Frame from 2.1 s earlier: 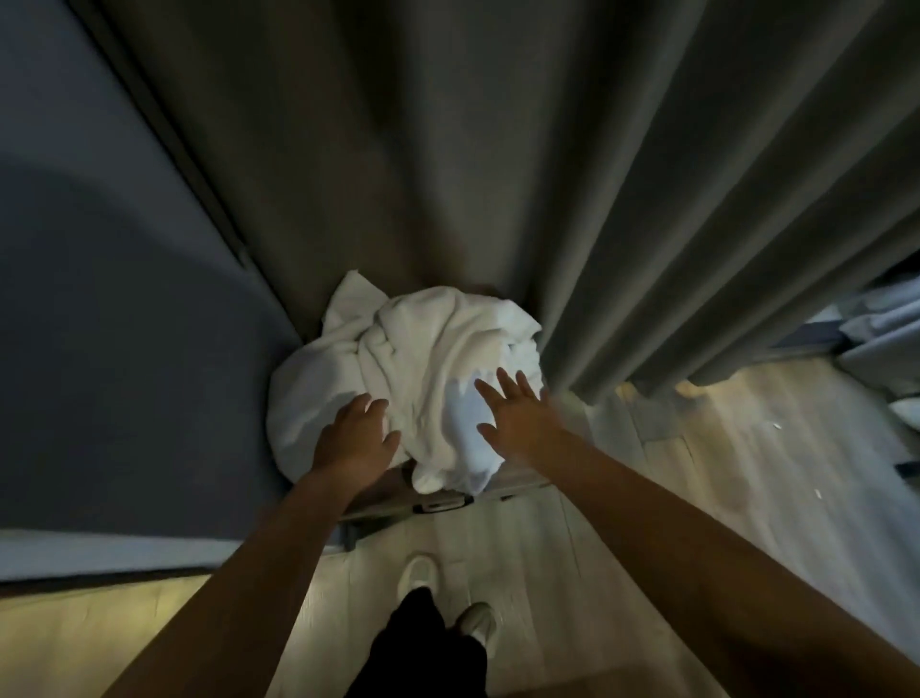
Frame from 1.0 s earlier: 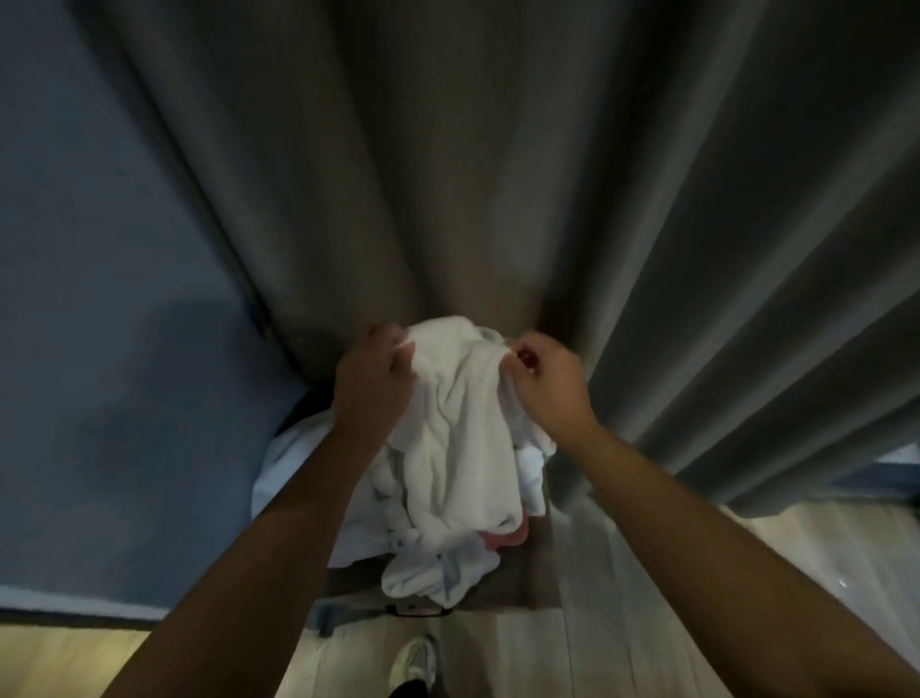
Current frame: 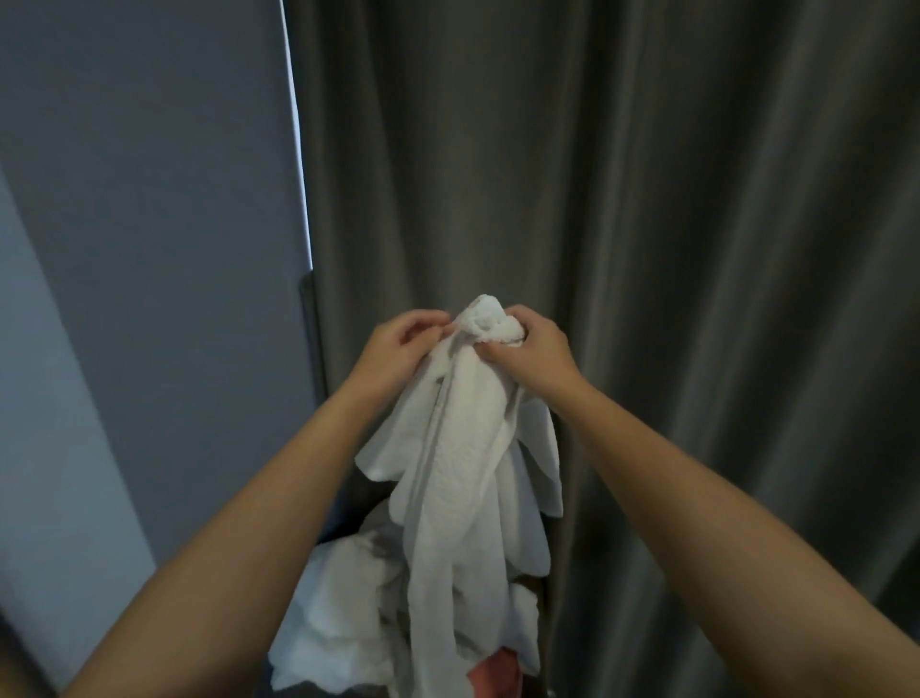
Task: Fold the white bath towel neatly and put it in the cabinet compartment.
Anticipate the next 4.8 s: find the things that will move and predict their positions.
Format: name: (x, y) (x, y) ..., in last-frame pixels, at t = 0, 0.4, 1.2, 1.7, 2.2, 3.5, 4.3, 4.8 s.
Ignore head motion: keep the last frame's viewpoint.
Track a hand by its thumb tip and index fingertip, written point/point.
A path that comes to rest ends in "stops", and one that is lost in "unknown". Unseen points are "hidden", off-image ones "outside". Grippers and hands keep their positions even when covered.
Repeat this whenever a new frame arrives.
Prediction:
white bath towel: (463, 482) (475, 489) (552, 494) (515, 399) (319, 485) outside outside outside
left hand: (440, 334)/(449, 323) (473, 522)/(423, 464) (464, 404)/(475, 394) (486, 154)/(502, 150) (241, 285)/(288, 251) outside outside outside
right hand: (480, 345)/(490, 331) (506, 331)/(515, 317) (619, 388)/(626, 370) (580, 261)/(590, 232) (348, 346)/(348, 309) outside outside outside

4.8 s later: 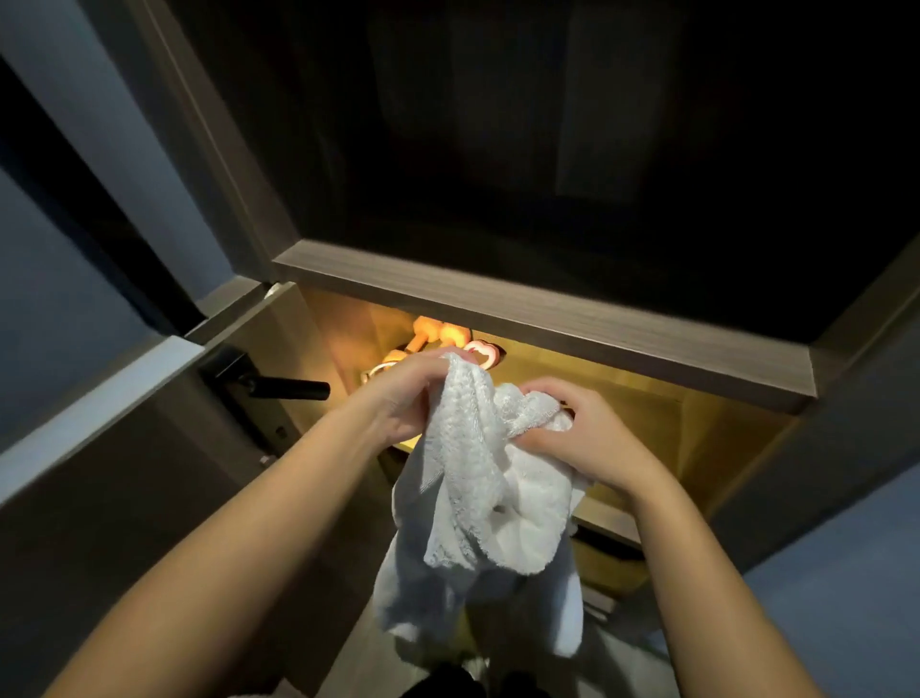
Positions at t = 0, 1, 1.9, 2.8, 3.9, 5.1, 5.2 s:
white bath towel: (482, 504) outside outside outside outside outside outside
left hand: (480, 377)/(481, 376) outside (426, 665)/(419, 677) (431, 657)/(437, 660) (471, 649)/(488, 614) (462, 647)/(460, 634) (455, 602)/(457, 588)
right hand: (513, 434)/(507, 393) outside outside outside outside/(491, 694) (473, 635)/(466, 636) (498, 617)/(485, 619)

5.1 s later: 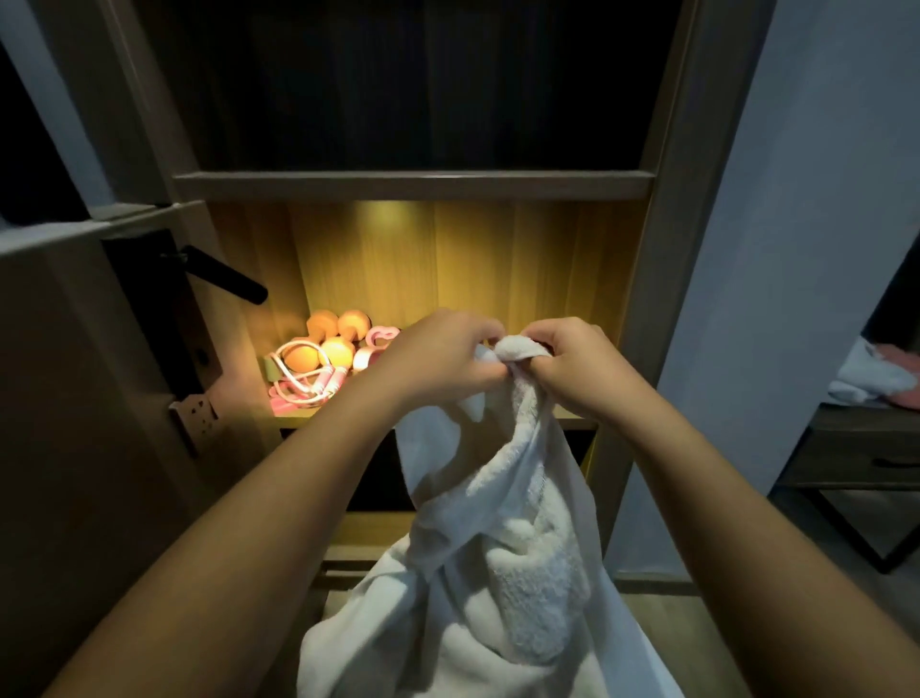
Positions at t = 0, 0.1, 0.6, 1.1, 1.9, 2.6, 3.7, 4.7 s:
white bath towel: (496, 554) (494, 528) (436, 417) (429, 351) (457, 368) (402, 351) (463, 408) (463, 481)
left hand: (509, 363)/(501, 362) (493, 316)/(488, 315) (437, 87)/(430, 105) outside (444, 67)/(421, 89) outside/(382, 7) (453, 188)/(445, 223) (441, 276)/(433, 302)
right hand: (513, 355)/(506, 367) (530, 327)/(518, 340) (488, 245)/(483, 266) (521, 274)/(515, 283) (494, 177)/(496, 177) (442, 251)/(457, 250) (480, 194)/(481, 218) (550, 313)/(546, 334)

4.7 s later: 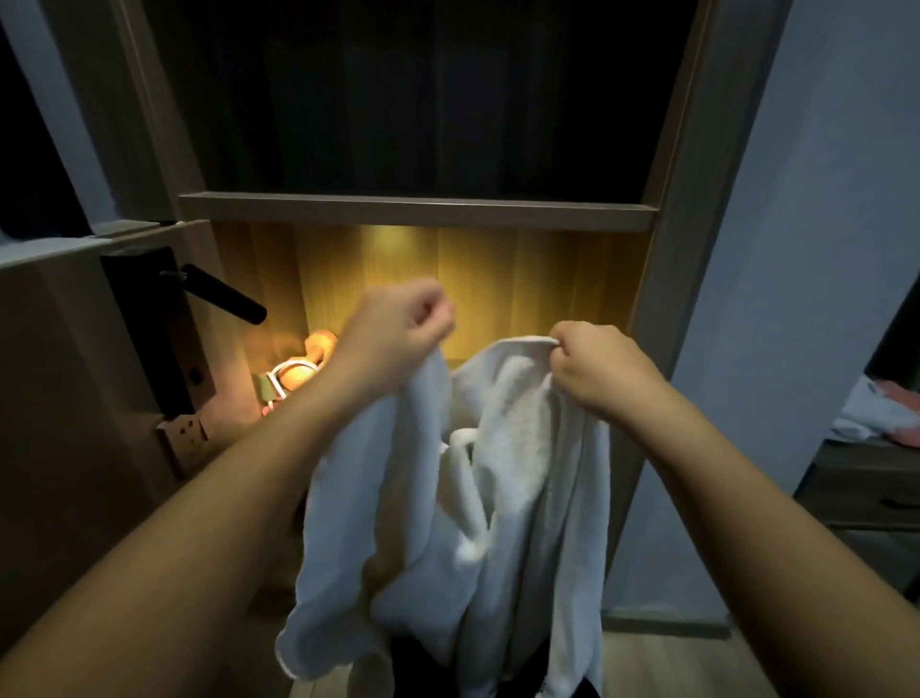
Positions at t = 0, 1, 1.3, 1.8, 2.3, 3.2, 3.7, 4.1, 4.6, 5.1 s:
white bath towel: (460, 518) (456, 510) (490, 536) (479, 439) (537, 286) outside outside outside outside outside
left hand: (444, 303)/(434, 329) (411, 328)/(412, 322) (507, 379)/(505, 373) (477, 143)/(467, 197) unknown
right hand: (553, 344)/(549, 365) (594, 379)/(576, 400) (527, 349)/(516, 359) (614, 244)/(598, 276) outside (539, 521)/(535, 525) (555, 567)/(547, 530) (527, 591)/(501, 565) (528, 631)/(531, 629) (532, 590)/(525, 608)

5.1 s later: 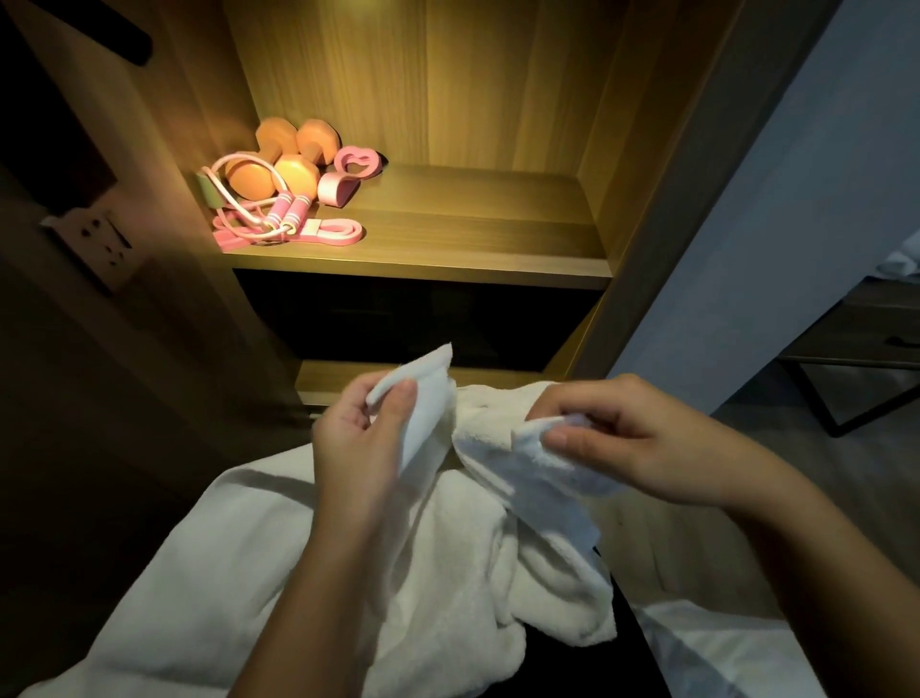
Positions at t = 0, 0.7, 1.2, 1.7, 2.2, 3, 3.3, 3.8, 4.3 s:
white bath towel: (438, 540) (446, 549) (443, 556) (452, 566) (453, 518) (537, 81) (661, 1) outside (580, 360)
left hand: (405, 382)/(411, 378) (469, 404)/(499, 396) (461, 402)/(493, 407) (475, 413)/(501, 413) (493, 328)/(479, 318) outside outside unknown
right hand: (535, 428)/(524, 445) (480, 442)/(470, 466) (483, 409)/(501, 421) (497, 412)/(511, 421) (504, 314)/(515, 327) unknown

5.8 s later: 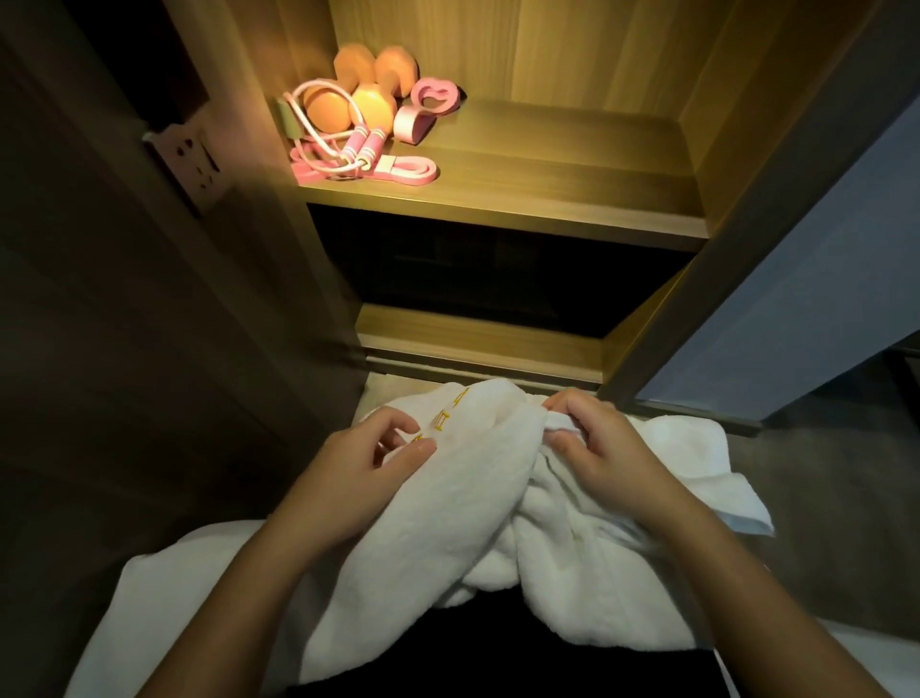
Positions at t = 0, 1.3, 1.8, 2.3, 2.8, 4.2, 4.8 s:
white bath towel: (496, 511) (512, 523) (481, 527) (479, 522) (478, 510) (459, 503) (457, 496)
left hand: (430, 439)/(424, 433) (497, 455)/(483, 470) (421, 496)/(427, 527) (451, 496)/(404, 458) (373, 516)/(370, 499) (340, 498)/(337, 495) (310, 447)/(302, 443)
right hand: (541, 426)/(536, 429) (525, 487)/(533, 490) (507, 522)/(517, 519) (502, 505)/(526, 508) (507, 486)/(523, 486) (509, 463)/(524, 471) (502, 460)/(520, 469)

